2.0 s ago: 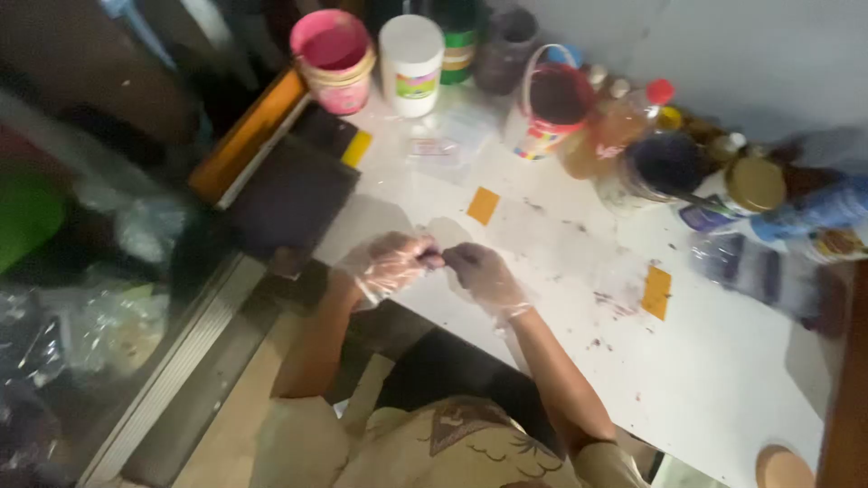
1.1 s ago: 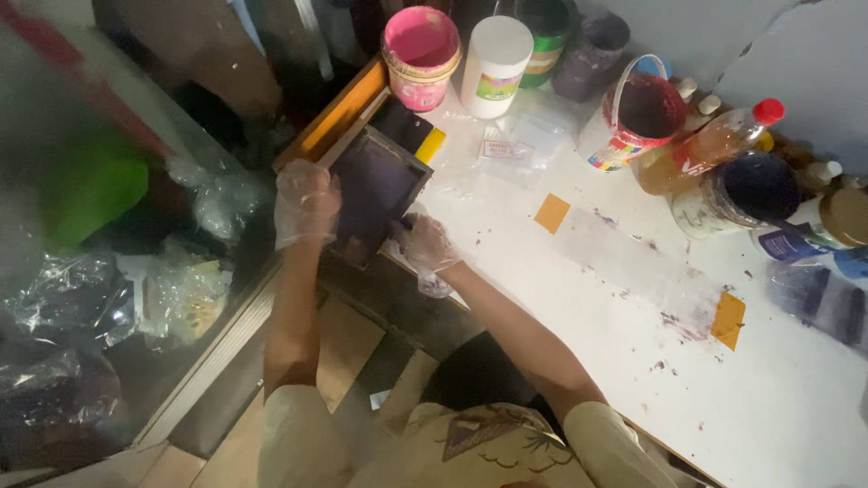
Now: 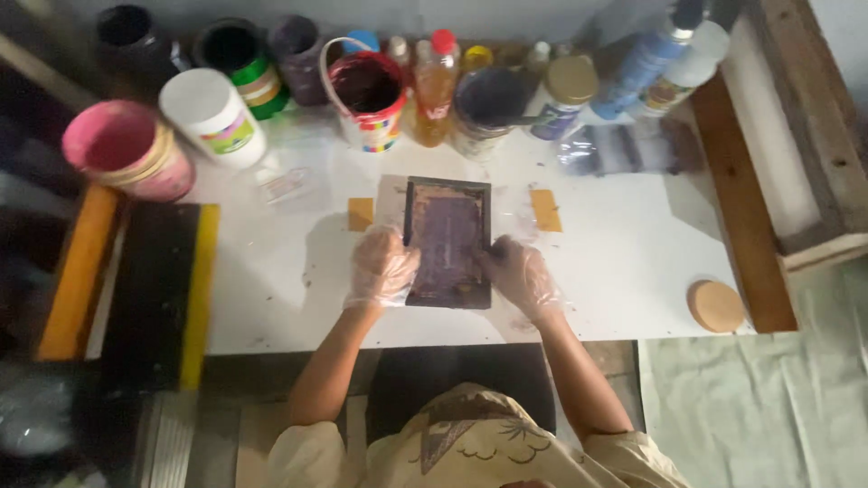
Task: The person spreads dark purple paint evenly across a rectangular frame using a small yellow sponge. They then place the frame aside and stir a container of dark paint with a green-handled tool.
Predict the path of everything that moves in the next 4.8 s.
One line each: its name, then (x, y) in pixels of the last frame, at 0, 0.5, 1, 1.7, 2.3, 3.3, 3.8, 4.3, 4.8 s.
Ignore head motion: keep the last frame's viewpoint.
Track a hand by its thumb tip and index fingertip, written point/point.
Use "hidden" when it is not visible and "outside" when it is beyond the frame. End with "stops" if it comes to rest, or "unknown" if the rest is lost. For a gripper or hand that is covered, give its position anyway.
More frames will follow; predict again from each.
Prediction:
small rectangular screen-printing frame: (449, 244) (498, 213) (500, 206) stops
green-handled paint spatula: (513, 122) (513, 122) (513, 122) (513, 122) (513, 122) (513, 122) (519, 116) (532, 113) (536, 118)
left hand: (411, 246)/(396, 246) (463, 229)/(450, 225) (473, 210)/(459, 214) (472, 209)/(459, 215) (478, 212)/(457, 216) (490, 233)/(475, 203) (489, 255)/(477, 191) (486, 272)/(464, 189) (485, 269)/(464, 190)
right hand: (473, 253)/(491, 263) (541, 212)/(541, 216) (525, 213)/(537, 218) (524, 213)/(534, 214) (528, 207)/(537, 215) (537, 152)/(556, 138) (523, 111)/(526, 104) (562, 114)/(558, 107) (564, 119)/(562, 115)

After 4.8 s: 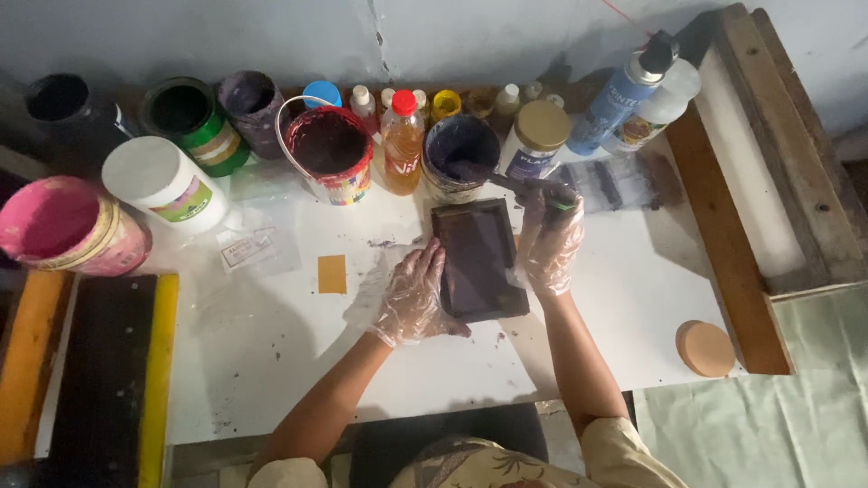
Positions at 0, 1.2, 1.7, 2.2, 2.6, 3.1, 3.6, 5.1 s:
green-handled paint spatula: (513, 184) (523, 172) (520, 174) (519, 176) (517, 179) (522, 184) (547, 227) (521, 266)
right hand: (541, 196)/(539, 191) (572, 178)/(561, 184) (558, 179)/(551, 183) (558, 181)/(549, 185) (559, 185)/(548, 187) (563, 193)/(553, 197) (602, 231)/(588, 240) (540, 262)/(532, 261)

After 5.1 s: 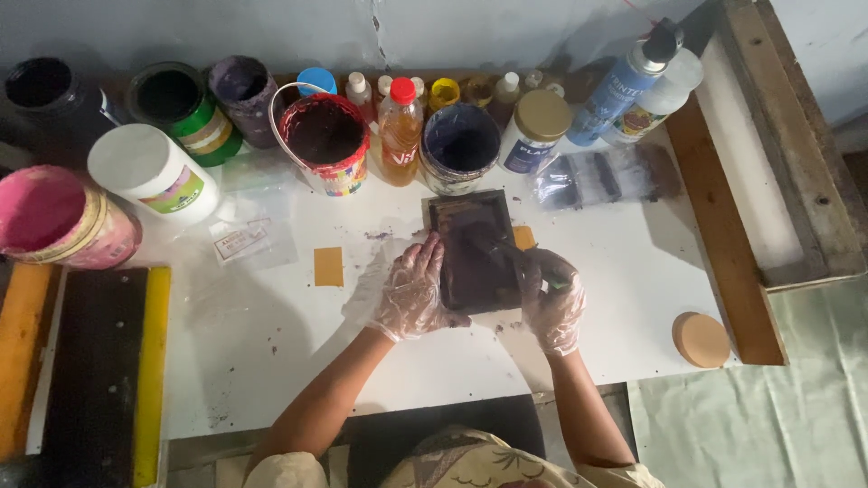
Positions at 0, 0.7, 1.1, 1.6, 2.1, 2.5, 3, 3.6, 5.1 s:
green-handled paint spatula: (519, 262) (519, 262) (556, 234) (490, 172) stops
small paint-stained yellow sponge: hidden hidden hidden hidden hidden (507, 293) (488, 215) (484, 226) (500, 283)
right hand: (539, 259)/(531, 257) (541, 264)/(533, 261) (596, 243)/(582, 242) (493, 182)/(508, 160) (508, 300)/(505, 269) (511, 301)/(509, 288) (486, 223)/(500, 214) (472, 228)/(487, 222) (498, 286)/(504, 272)

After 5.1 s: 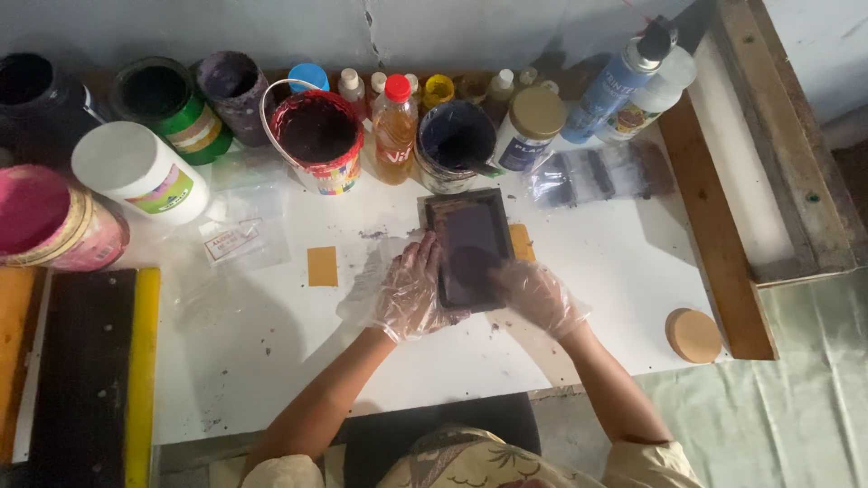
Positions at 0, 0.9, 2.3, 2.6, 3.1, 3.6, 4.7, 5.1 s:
small paint-stained yellow sponge: (494, 279) (485, 233) (474, 220) (476, 237) (485, 275) (492, 224) (489, 281) (484, 253)
right hand: (492, 282)/(497, 268) (490, 236)/(497, 226) (477, 228)/(479, 225) (473, 239)/(479, 233) (491, 287)/(487, 274) (487, 234)/(488, 225) (481, 290)/(486, 281) (475, 256)/(478, 251)

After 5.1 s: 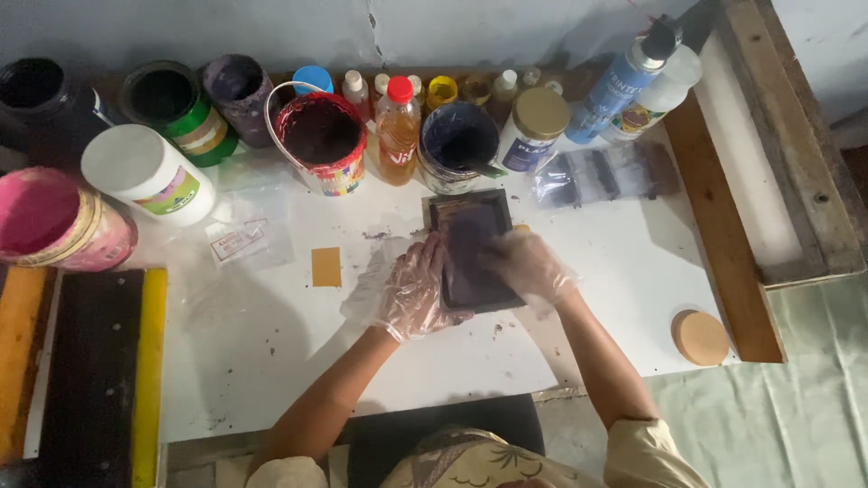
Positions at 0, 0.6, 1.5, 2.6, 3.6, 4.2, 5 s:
small paint-stained yellow sponge: (488, 253) (483, 233) (496, 292) (498, 297) (445, 307) stops
left hand: (464, 318)/(442, 244) (467, 311)/(442, 243) (469, 316)/(436, 246) (468, 318)/(436, 245) (435, 290)/(424, 256) (431, 285)/(429, 261) (434, 287)/(427, 263)
right hand: (479, 257)/(481, 252) (486, 241)/(487, 234) (495, 306)/(495, 295) (484, 310)/(485, 306) (501, 267)/(518, 262) (509, 257)/(520, 257) (509, 264)/(526, 256)

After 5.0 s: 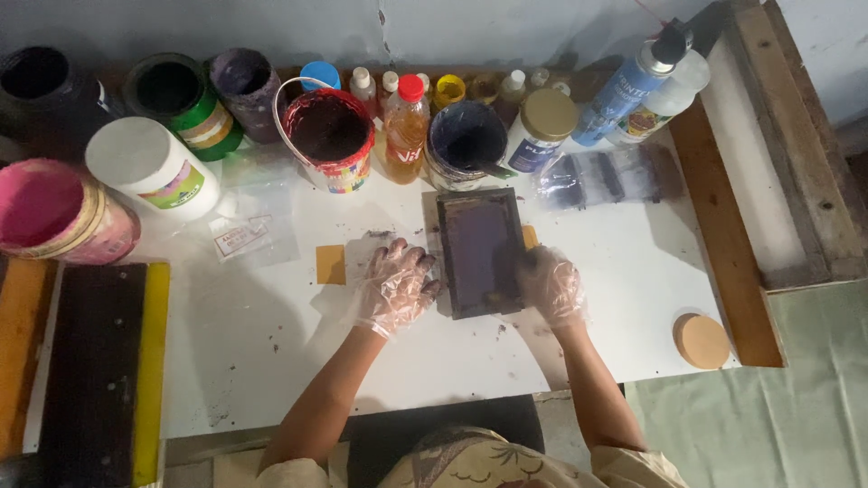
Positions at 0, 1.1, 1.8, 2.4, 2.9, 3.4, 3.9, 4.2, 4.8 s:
small rectangular screen-printing frame: (484, 253) (555, 249) (448, 266) (434, 259) stops
small paint-stained yellow sponge: (500, 300) (500, 300) (500, 300) (500, 300) (500, 300) (500, 300) (500, 300) (500, 300) (454, 295)
left hand: (441, 285)/(434, 261) (440, 282)/(427, 261) (382, 283)/(397, 268) (408, 270)/(386, 277) (409, 266)/(388, 265) (410, 265)/(386, 264) (407, 267)/(378, 257) (420, 314)/(390, 223) (417, 324)/(397, 235)
right hand: (515, 263)/(533, 256) (578, 259)/(594, 276) (485, 275)/(497, 274) (462, 267)/(474, 271) (461, 265)/(473, 269) (462, 263)/(473, 266) (477, 261)/(486, 257) (447, 325)/(450, 296) (444, 304)/(443, 289)

